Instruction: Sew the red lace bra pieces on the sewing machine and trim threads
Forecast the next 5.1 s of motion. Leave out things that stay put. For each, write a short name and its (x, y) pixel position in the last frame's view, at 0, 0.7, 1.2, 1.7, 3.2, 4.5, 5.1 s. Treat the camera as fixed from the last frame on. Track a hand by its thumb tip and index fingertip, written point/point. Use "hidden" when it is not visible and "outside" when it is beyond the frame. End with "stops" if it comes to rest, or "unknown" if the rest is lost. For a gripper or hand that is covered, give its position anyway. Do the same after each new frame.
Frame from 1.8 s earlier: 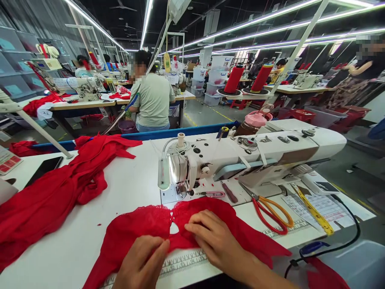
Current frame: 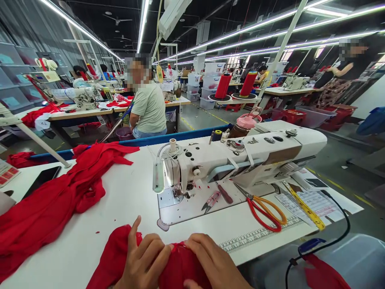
red lace bra: (171, 261) (153, 275) (151, 279) (164, 274) (166, 273) (150, 248) (154, 236)
left hand: (163, 254)/(170, 250) (132, 281)/(141, 286) unknown
right hand: (189, 270)/(185, 247) (194, 267)/(180, 257) (194, 277)/(180, 273) (193, 268)/(177, 256) (195, 260)/(182, 256) (162, 221)/(167, 230) (169, 211)/(165, 217)

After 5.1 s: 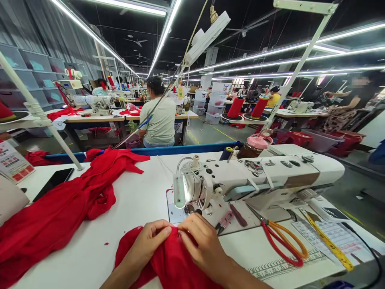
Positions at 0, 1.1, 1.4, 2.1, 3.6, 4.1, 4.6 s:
red lace bra: (170, 255) (168, 254) (171, 253) (170, 257) (174, 264) (170, 264) (171, 259)
pink thread snips: (224, 222) (224, 222) (224, 222) (224, 222) (201, 235) (188, 247) (180, 230)
left hand: (175, 226)/(178, 234) (176, 227)/(176, 240) (176, 228)/(175, 240) (175, 228)/(174, 240) (181, 221)/(181, 232) (180, 218)/(179, 229) (176, 211)/(175, 221)
right hand: (185, 229)/(180, 234) (183, 232)/(181, 237) (185, 228)/(183, 234) (181, 235)/(183, 242) (205, 234)/(208, 243) (190, 243)/(204, 256) (181, 228)/(188, 237)

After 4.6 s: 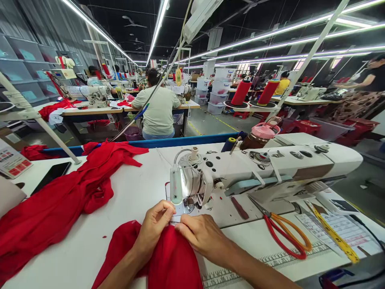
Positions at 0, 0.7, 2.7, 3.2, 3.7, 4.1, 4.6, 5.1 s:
red lace bra: (167, 255) (177, 262) (154, 213) (157, 218) (157, 217) (154, 218) stops
pink thread snips: (178, 224) (225, 209) stops
left hand: (173, 206)/(173, 216) (178, 236)/(182, 230) (181, 245)/(179, 231) (183, 231)/(186, 222) (181, 223)/(187, 219) (181, 220)/(187, 218) (180, 218)/(185, 216) (179, 214)/(185, 209)
right hand: (179, 222)/(186, 231) (196, 240)/(190, 242) (197, 210)/(182, 204) (198, 235)/(187, 231) (203, 227)/(189, 221) (206, 230)/(188, 217) (206, 229)/(190, 222) (206, 230)/(194, 227)

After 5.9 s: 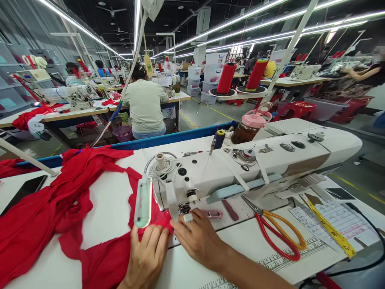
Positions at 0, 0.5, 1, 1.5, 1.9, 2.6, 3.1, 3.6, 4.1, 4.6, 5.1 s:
red lace bra: (134, 229) (135, 226) (133, 226) (132, 226) (131, 230) (131, 227) (130, 228) (128, 230) (129, 229) (126, 230) (125, 229)
left hand: (162, 237)/(167, 230) (178, 261)/(172, 231) (169, 245)/(170, 222) (167, 239)/(169, 222) (168, 232)/(170, 219) (166, 232)/(170, 218) (165, 234)/(170, 222) (162, 229)/(171, 223) (166, 227)/(170, 221) (162, 231)/(167, 225) (164, 224)/(166, 219)
right hand: (180, 227)/(174, 226) (178, 239)/(176, 240) (179, 239)/(175, 239) (181, 237)/(179, 241) (181, 229)/(184, 237) (183, 230)/(188, 239) (182, 227)/(184, 236) (186, 231)/(188, 238) (186, 227)/(191, 240) (188, 227)/(185, 235) (193, 210)/(184, 210)

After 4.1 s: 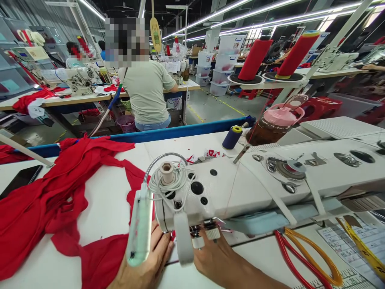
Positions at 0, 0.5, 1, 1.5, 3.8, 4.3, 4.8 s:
red lace bra: (123, 239) (120, 238) (119, 239) (119, 243) hidden hidden outside
left hand: (167, 243)/(171, 232) (161, 240)/(167, 233) (164, 234)/(167, 228) (166, 233)/(171, 224) unknown
right hand: (190, 240)/(195, 256) (192, 240)/(188, 249) (201, 225)/(189, 224) (196, 231)/(193, 240) unknown

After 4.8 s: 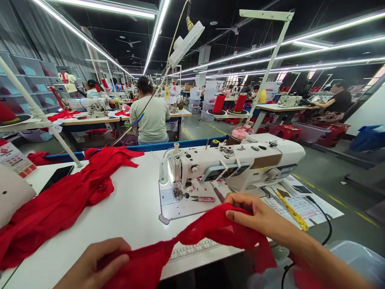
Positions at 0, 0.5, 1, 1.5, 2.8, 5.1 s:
red lace bra: (177, 240) (167, 201) (170, 217) (169, 222) (169, 224) hidden
left hand: (129, 255)/(130, 262) (107, 215)/(120, 214) (164, 226)/(171, 227) (158, 237)/(168, 219) (154, 251)/(166, 218) unknown
right hand: (223, 211)/(231, 217) (230, 203)/(220, 204) (180, 226)/(173, 225) (184, 238)/(172, 218) (190, 239)/(172, 215) unknown

